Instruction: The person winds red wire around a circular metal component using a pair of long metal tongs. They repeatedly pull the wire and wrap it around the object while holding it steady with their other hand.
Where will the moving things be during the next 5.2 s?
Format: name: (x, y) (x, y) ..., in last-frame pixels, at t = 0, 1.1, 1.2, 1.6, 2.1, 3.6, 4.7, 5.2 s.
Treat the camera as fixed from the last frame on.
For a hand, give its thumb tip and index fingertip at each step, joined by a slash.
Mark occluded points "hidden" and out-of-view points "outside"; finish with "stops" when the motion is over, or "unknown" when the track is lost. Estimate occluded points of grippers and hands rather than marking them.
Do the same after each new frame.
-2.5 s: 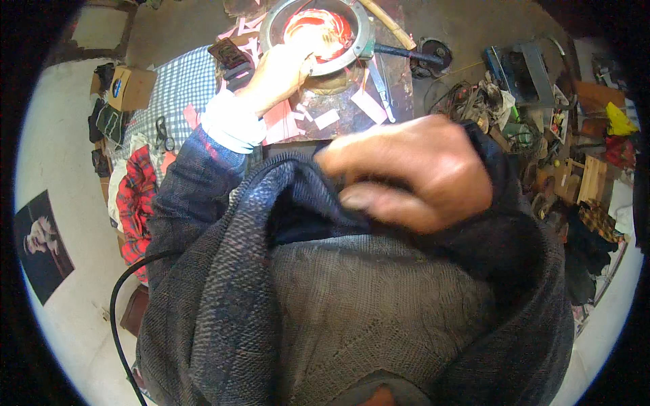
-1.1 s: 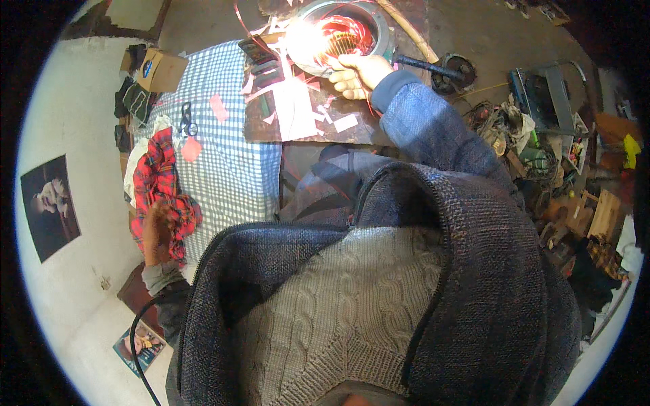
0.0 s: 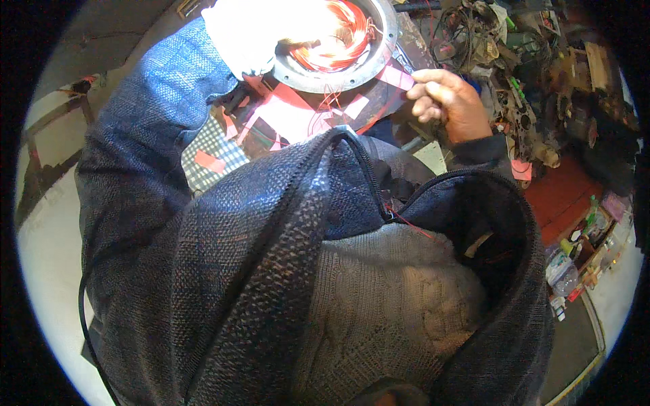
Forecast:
left hand: (314, 43)/(325, 33) (306, 15)/(301, 26) (308, 10)/(299, 23) (333, 61)/(338, 38) (344, 57)/(340, 48) (357, 76)/(350, 49) (359, 105)/(349, 63) (328, 86)/(330, 69)
right hand: (432, 83)/(417, 76) (341, 45)/(334, 27) (330, 40)/(324, 26) (372, 46)/(351, 35) outside (360, 0)/outside (354, 21)/(355, 9) (364, 27)/(357, 13)

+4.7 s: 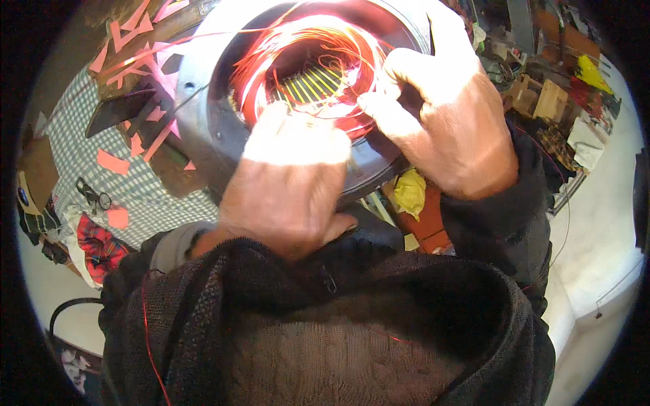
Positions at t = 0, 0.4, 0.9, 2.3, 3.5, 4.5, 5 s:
round metal motor stator with red wire coils: (308, 79) (301, 85) (303, 86) (297, 57) (299, 54) (305, 53) (308, 113)
left hand: (337, 222)/(338, 158) (290, 168)/(299, 141) (336, 168)/(345, 123) (340, 143)/(361, 111) (343, 131)/(353, 97) (355, 143)/(355, 109) (335, 192)/(352, 149)
right hand: (378, 95)/(392, 75) (384, 102)/(389, 80) (378, 72)/(383, 40) (288, 4)/outside (271, 17)/outside (374, 16)/(387, 4) (453, 56)/(466, 34)

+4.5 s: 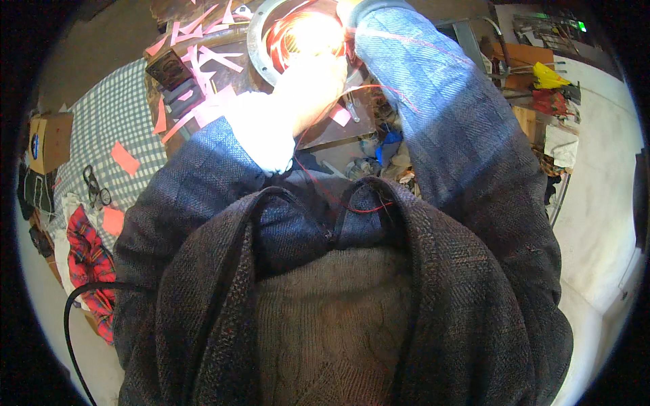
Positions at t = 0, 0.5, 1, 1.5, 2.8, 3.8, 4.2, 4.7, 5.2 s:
round metal motor stator with red wire coils: (308, 43) (312, 39) (314, 46) (317, 40) (350, 46) (321, 52) (336, 53) (317, 60) (312, 59)
left hand: (338, 90)/(336, 67) (326, 102)/(334, 60) (324, 27)/(324, 26) (310, 9)/(306, 17) (371, 34)/(388, 30) (302, 97)/(318, 81) (318, 69)/(345, 59) (325, 115)/(330, 79) (332, 121)/(328, 89)
right hand: (343, 26)/(351, 22) (370, 11)/(377, 8) (387, 86)/(385, 82) (300, 49)/(312, 23) (392, 67)/(386, 57) (350, 70)/(338, 57) (356, 70)/(348, 44) (380, 44)/(367, 35) (367, 59)/(354, 59)

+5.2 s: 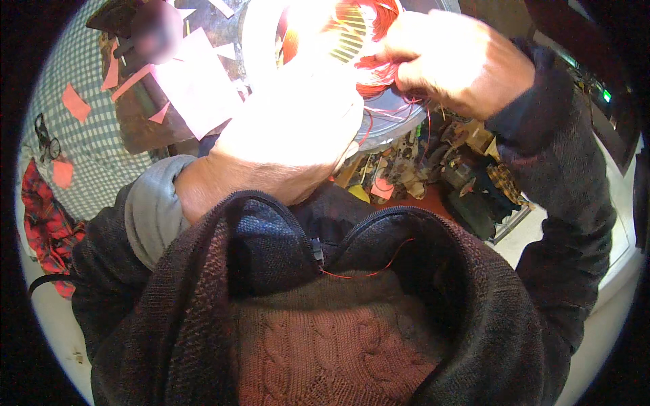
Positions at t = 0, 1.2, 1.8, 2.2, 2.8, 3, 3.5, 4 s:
round metal motor stator with red wire coils: (340, 43) (336, 43) (336, 26) (332, 22) (339, 27) (336, 30) (339, 38) (341, 32)
left hand: (335, 146)/(347, 98) (347, 127)/(365, 82) (355, 120)/(367, 75) (356, 117)/(367, 72) (359, 116)/(382, 72) (357, 113)/(382, 73) (343, 118)/(370, 74) (363, 107)/(383, 69)
right hand: (423, 83)/(405, 73) (404, 66)/(379, 65) (416, 48)/(407, 39) (401, 36)/(396, 21) (406, 51)/(383, 40) (399, 45)/(388, 36) (403, 59)/(382, 52) (399, 44)/(381, 34)

